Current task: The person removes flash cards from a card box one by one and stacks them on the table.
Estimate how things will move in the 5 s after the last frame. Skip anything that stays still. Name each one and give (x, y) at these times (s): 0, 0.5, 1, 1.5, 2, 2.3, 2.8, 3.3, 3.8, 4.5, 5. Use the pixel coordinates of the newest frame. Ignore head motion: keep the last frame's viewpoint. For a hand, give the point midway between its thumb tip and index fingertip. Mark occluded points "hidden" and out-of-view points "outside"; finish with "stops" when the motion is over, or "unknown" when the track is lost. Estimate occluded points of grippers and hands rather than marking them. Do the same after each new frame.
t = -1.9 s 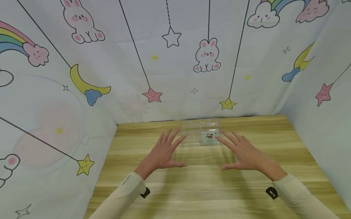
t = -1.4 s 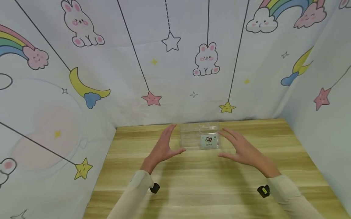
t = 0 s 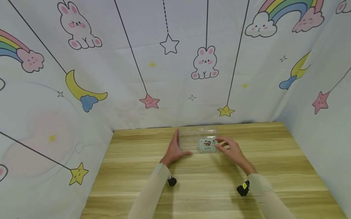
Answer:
pale green 'wife' flash card: (207, 145) (207, 145) (208, 145) (208, 146) (209, 144) (212, 145) (215, 153) (218, 164) (218, 168) stops
right hand: (212, 141) (212, 141) (211, 142) (211, 145) (210, 142) (210, 140) (213, 149) (216, 160) (215, 164) (215, 167) (215, 163)

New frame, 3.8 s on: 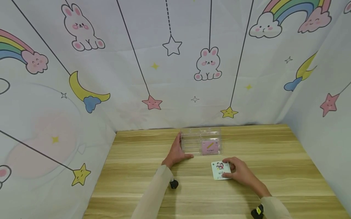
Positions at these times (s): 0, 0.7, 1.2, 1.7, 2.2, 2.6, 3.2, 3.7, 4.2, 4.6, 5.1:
pink 'ruler' flash card: (210, 147) (210, 147) (210, 147) (210, 147) (210, 147) (210, 146) (211, 146) (211, 146) (210, 148) (211, 145) (217, 147)
right hand: (218, 167) (218, 169) (218, 166) (216, 152) (214, 146) (214, 146) (214, 147) (214, 146) (211, 148) (210, 146) (214, 144)

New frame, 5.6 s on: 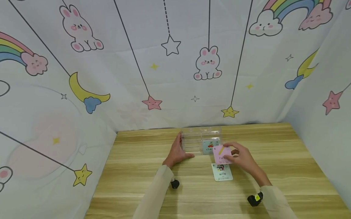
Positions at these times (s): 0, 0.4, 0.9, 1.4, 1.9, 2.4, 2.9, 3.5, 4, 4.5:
pink 'ruler' flash card: (222, 155) (223, 163) (222, 169) (222, 170) stops
right hand: (220, 150) (220, 157) (219, 162) (219, 165) (219, 166) (219, 166) (219, 166) (216, 152) (213, 145) (214, 145)

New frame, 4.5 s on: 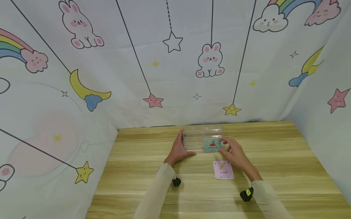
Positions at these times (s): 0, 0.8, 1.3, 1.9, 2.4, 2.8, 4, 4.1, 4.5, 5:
light teal 'cherry' flash card: (213, 145) (212, 146) (213, 144) (219, 147) (223, 151) (225, 157) (223, 170) stops
right hand: (216, 144) (214, 148) (213, 143) (217, 143) (221, 146) (223, 152) (221, 164) stops

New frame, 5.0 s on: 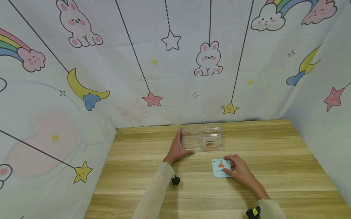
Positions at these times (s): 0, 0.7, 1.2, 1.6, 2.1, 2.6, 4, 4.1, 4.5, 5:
right hand: (219, 163) (219, 163) (219, 159) (218, 150) (216, 142) (215, 141) (213, 145) (212, 145) (211, 142) (214, 141)

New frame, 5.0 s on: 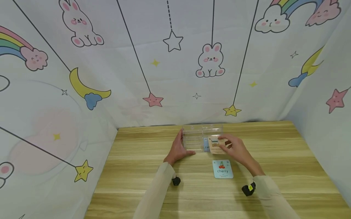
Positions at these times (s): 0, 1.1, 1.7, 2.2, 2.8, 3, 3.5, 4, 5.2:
peach picture flash card: (217, 145) (222, 164) (223, 168) stops
right hand: (215, 142) (219, 158) (220, 162) (220, 163) (220, 164) (220, 164) (220, 164) (220, 164) (218, 146)

